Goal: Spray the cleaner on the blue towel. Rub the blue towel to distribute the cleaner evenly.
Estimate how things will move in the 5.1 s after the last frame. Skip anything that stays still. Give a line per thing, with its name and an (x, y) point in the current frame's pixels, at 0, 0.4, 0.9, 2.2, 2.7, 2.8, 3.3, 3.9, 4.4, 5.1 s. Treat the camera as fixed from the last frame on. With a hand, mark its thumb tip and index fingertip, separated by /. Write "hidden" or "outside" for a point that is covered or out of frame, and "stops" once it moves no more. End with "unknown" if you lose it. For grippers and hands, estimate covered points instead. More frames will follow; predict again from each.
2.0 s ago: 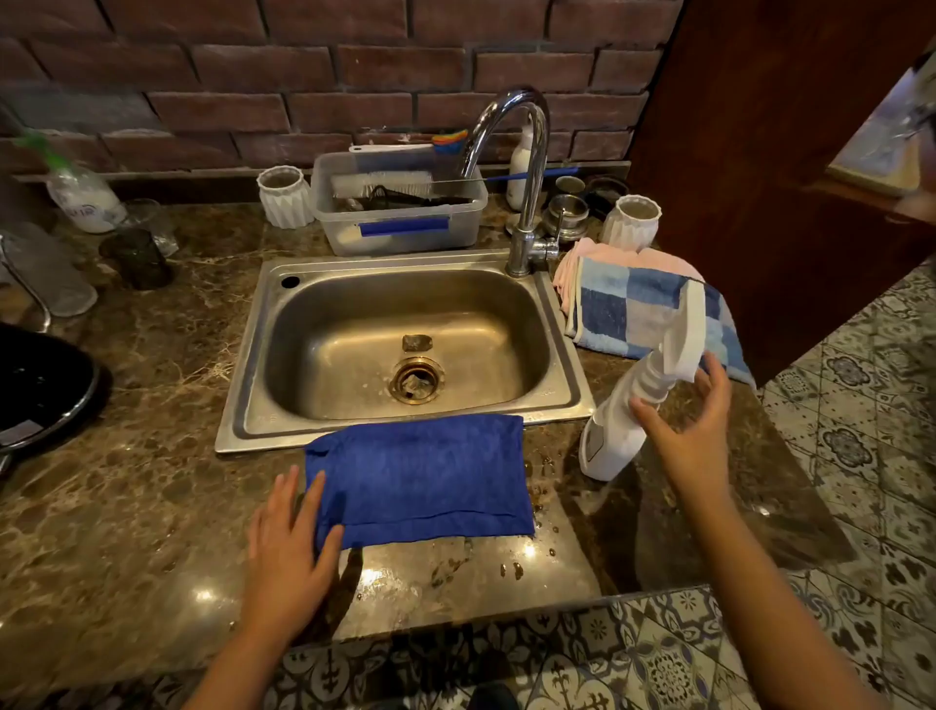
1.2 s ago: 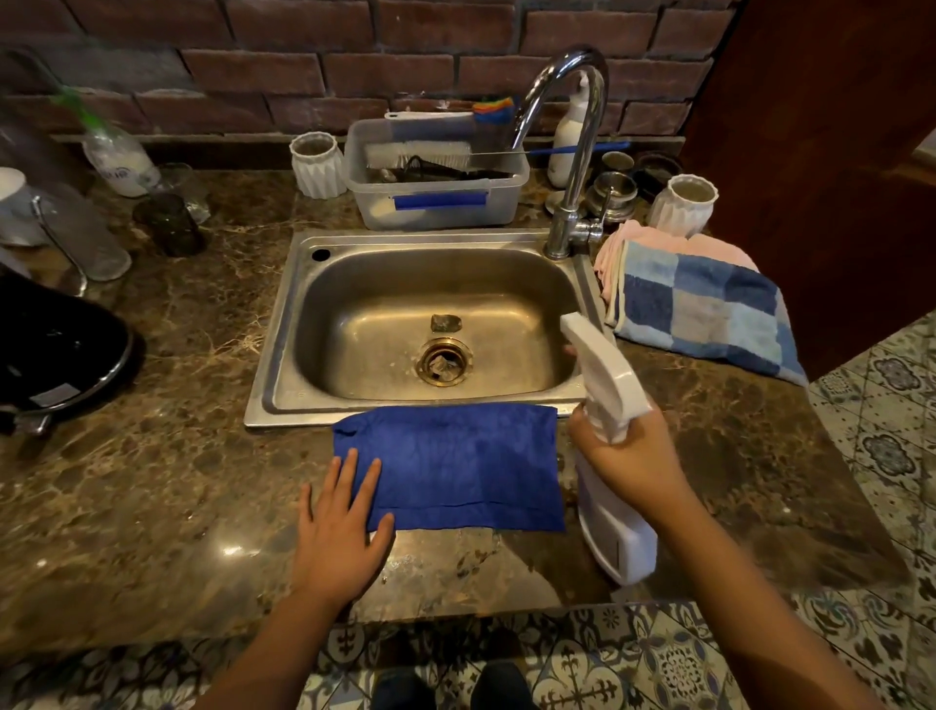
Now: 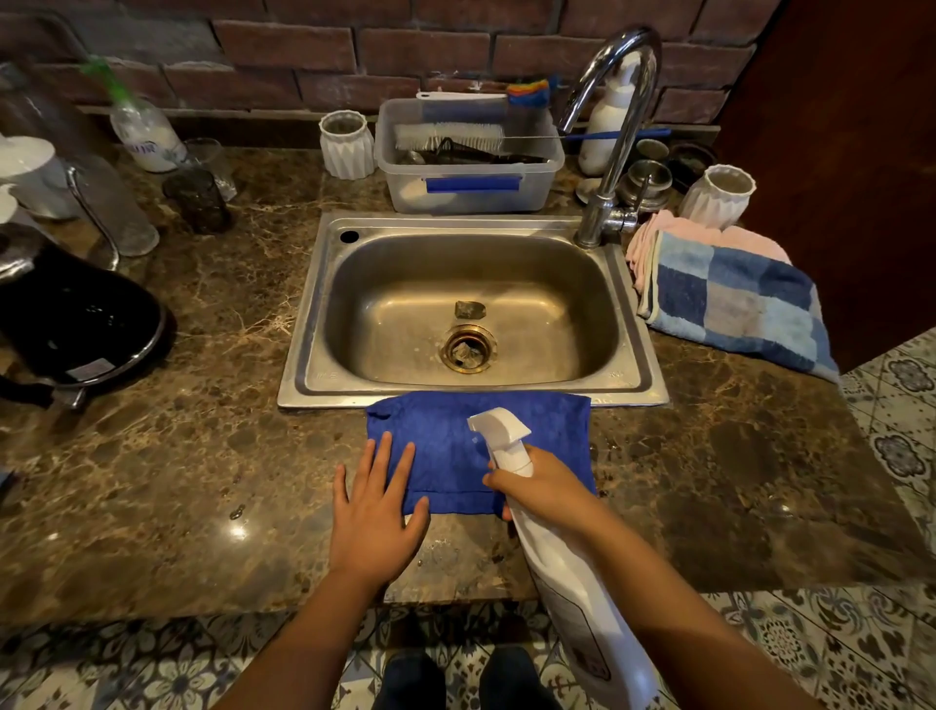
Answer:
white spray bottle: (566, 578) (580, 589) (608, 603) (706, 476) (733, 384) (731, 385) (744, 389) stops
solid blue towel: (465, 454) (465, 454) (465, 454) (465, 454) (465, 454) (465, 454) (465, 454) (482, 460) (470, 374) (477, 321)
left hand: (423, 496)/(407, 441) (424, 495)/(406, 441) (424, 495)/(408, 440) (427, 497)/(407, 439) (433, 490)/(406, 441) (433, 491)/(407, 441) (429, 491)/(408, 440) (426, 459)/(422, 428) (450, 346)/(479, 335) (443, 308)/(454, 297)
right hand: (487, 477)/(490, 472) (509, 479)/(510, 474) (551, 485)/(554, 483) (712, 363)/(722, 350) (748, 318)/(779, 305) (746, 319)/(775, 307) (735, 367)/(805, 362) (535, 435)/(547, 409) (467, 371)/(470, 352) (499, 288)/(503, 268)

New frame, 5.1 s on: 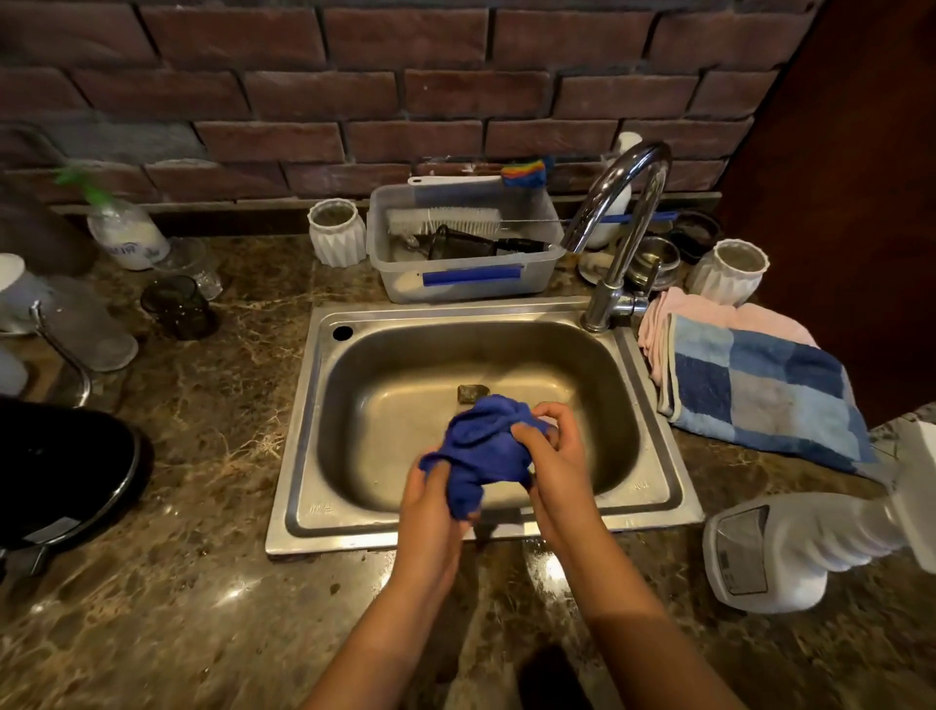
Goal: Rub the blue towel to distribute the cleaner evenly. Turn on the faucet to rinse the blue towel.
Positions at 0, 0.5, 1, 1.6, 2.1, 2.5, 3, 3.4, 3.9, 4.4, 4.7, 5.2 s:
solid blue towel: (486, 447) (513, 467) (503, 473) (507, 463) (503, 434) (515, 420) (500, 419) (521, 431) (533, 431) (511, 406) (520, 394) (537, 363)
left hand: (449, 454)/(461, 443) (518, 432)/(506, 400) (494, 401)/(499, 424) (504, 419)/(518, 401) (494, 414)/(508, 389) (525, 449)/(535, 415) (501, 412)/(519, 402) (483, 411)/(498, 395) (530, 415)/(549, 397) (522, 400)/(505, 367) (523, 391)/(517, 361) (529, 351)/(525, 340)
right hand: (511, 425)/(515, 406) (518, 460)/(510, 439) (519, 408)/(505, 438) (525, 401)/(501, 418) (537, 413)/(525, 387) (526, 394)/(503, 382) (513, 403)/(498, 385) (564, 378)/(541, 363) (558, 368)/(545, 382) (527, 396)/(508, 364) (546, 393)/(526, 359) (648, 290)/(658, 277)

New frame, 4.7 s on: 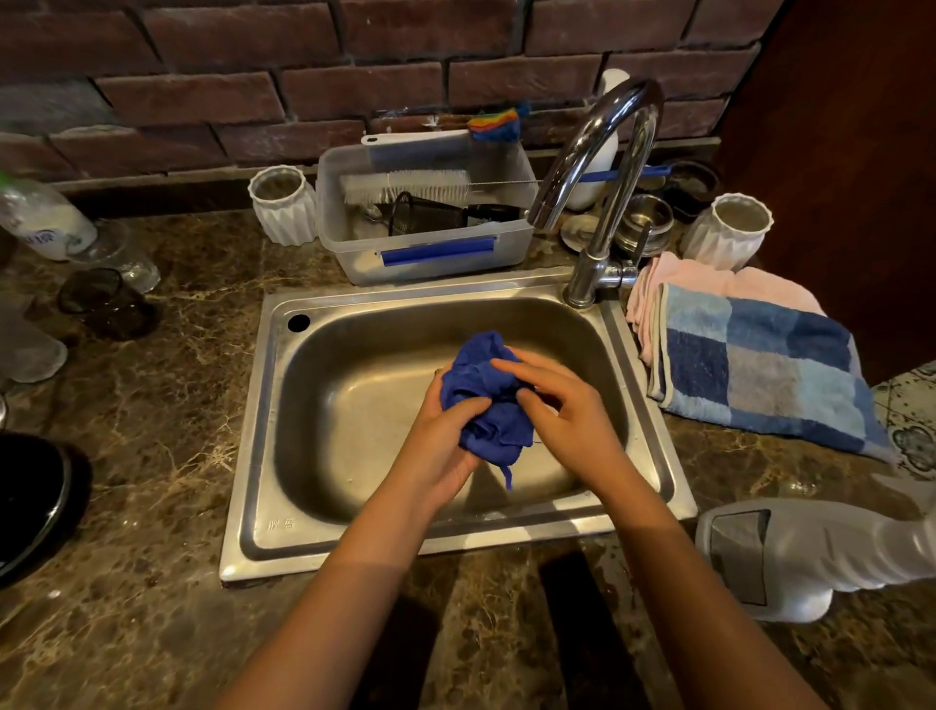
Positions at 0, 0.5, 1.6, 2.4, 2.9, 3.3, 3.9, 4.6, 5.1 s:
solid blue towel: (488, 398) (510, 356) (515, 333) (502, 345) (502, 356) (500, 356) (481, 354) (489, 388) (487, 368)
left hand: (491, 394)/(484, 359) (500, 343)/(497, 328) (502, 322)/(501, 310) (485, 329)/(495, 322) (459, 349)/(482, 344) (495, 334)/(514, 332) (473, 347)/(476, 321) (473, 344)/(479, 340) (477, 347)/(500, 344)
right hand: (518, 394)/(494, 357) (635, 264)/(647, 247) (661, 240)/(661, 237) (630, 252)/(658, 243) (525, 357)/(526, 321) (480, 353)/(469, 345) (507, 334)/(479, 332) (503, 363)/(486, 356) (471, 371)/(466, 337)

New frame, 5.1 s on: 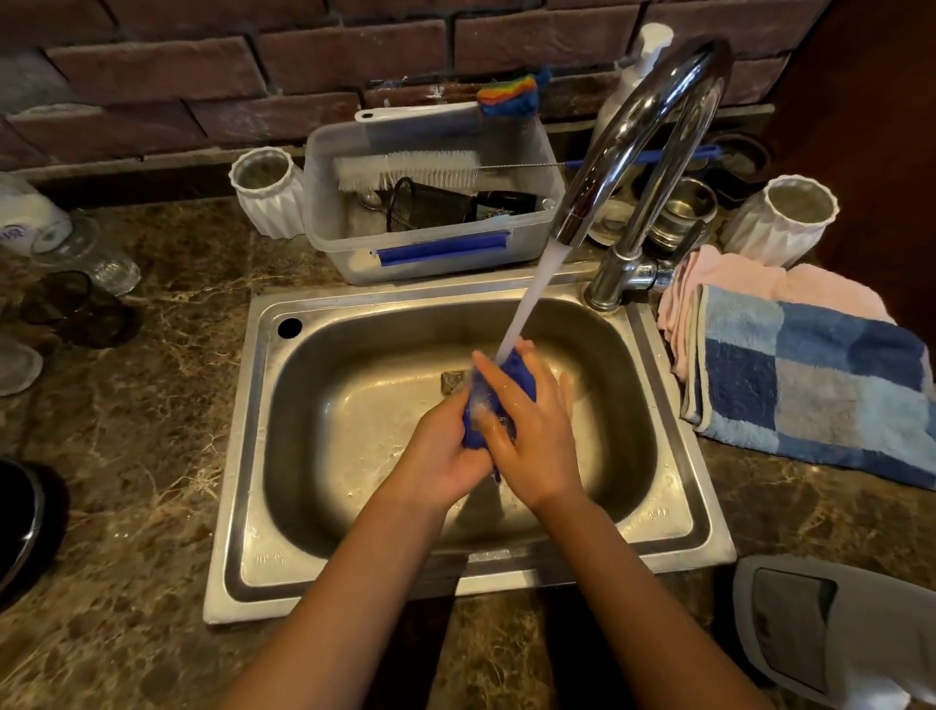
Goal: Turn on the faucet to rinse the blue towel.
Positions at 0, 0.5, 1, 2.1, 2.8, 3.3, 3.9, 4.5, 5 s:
solid blue towel: (497, 395) (493, 406) (483, 417) (507, 403) (480, 390) (488, 378) (493, 393) (496, 398) (488, 406)
left hand: (485, 371)/(513, 363) (490, 384)/(515, 380) (500, 379)/(522, 372) (501, 409)/(515, 390) (492, 371)/(505, 369) (485, 384)/(450, 306) (481, 387)/(489, 368) (496, 393)/(512, 393) (493, 404)/(509, 395)
right hand: (478, 400)/(473, 359) (494, 373)/(500, 334) (466, 374)/(473, 376) (541, 345)/(528, 325) (494, 311)/(485, 337) (509, 351)/(496, 338) (484, 394)/(497, 369) (506, 308)/(496, 338) (470, 397)/(469, 377)

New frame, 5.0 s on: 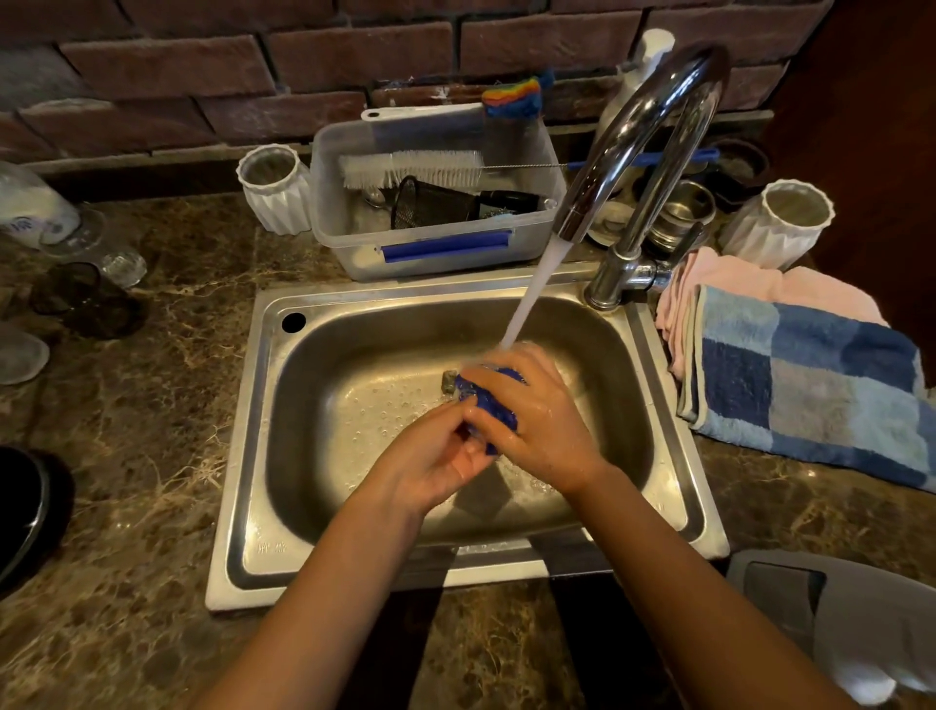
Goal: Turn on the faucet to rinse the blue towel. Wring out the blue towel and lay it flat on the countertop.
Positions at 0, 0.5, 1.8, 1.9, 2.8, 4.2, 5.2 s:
solid blue towel: (488, 400) (500, 373) (503, 369) (490, 389) (505, 369) (504, 397) (514, 365)
left hand: (493, 397)/(509, 389) (480, 377)/(498, 362) (466, 364)/(478, 354) (480, 357)/(495, 349) (495, 370)/(506, 351) (505, 389)/(523, 389) (505, 370)/(514, 342)
right hand: (471, 389)/(470, 371) (517, 335)/(520, 299) (503, 380)/(495, 344) (462, 410)/(462, 360) (508, 343)/(506, 322) (518, 325)/(503, 347) (664, 256)/(668, 232)

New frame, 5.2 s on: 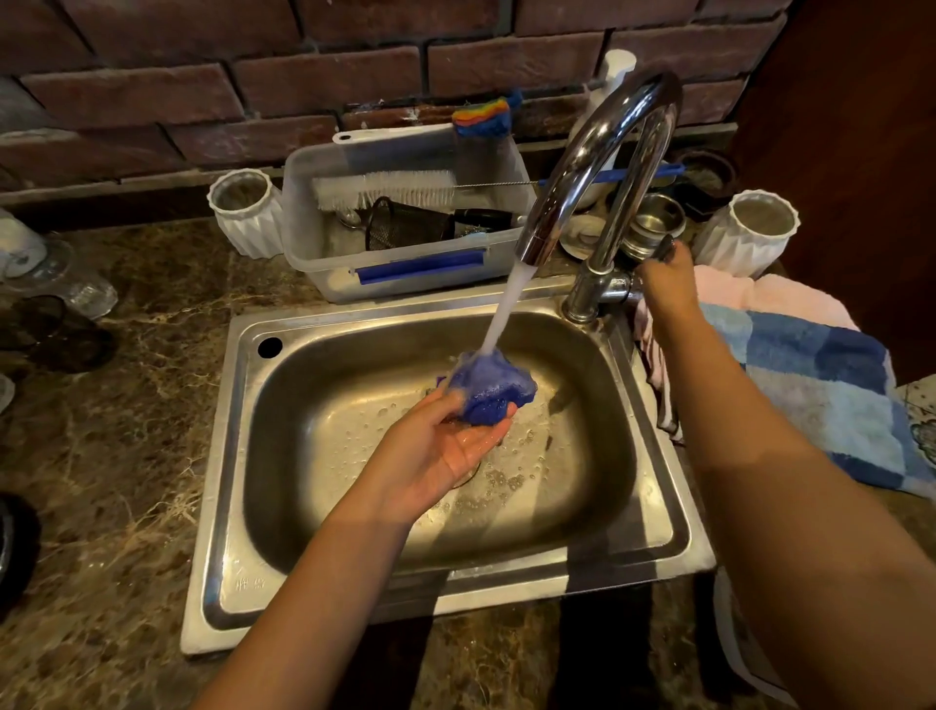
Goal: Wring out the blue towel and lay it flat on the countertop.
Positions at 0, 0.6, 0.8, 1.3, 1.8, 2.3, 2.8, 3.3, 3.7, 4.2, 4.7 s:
solid blue towel: (490, 386) (480, 390) (458, 396) (456, 436) (465, 428) (474, 419) (407, 428) (424, 477) (439, 463) (441, 447) (446, 441)
left hand: (480, 392)/(489, 363) (455, 394)/(472, 381) (438, 394)/(454, 378) (388, 435)/(390, 415) (495, 447)/(477, 370) (467, 408)/(494, 409) (407, 399)/(450, 406) (445, 510)/(470, 480) (474, 509)/(476, 477) (448, 455)/(447, 426) (450, 464)/(445, 456)
right hand: (637, 269)/(640, 245) (620, 290)/(653, 249) (507, 423)/(521, 331) (472, 439)/(464, 413) (472, 418)/(469, 355) (490, 370)/(489, 328) (445, 493)/(407, 448) (437, 479)/(388, 424) (463, 464)/(421, 413) (451, 454)/(452, 416) (438, 474)/(430, 439)

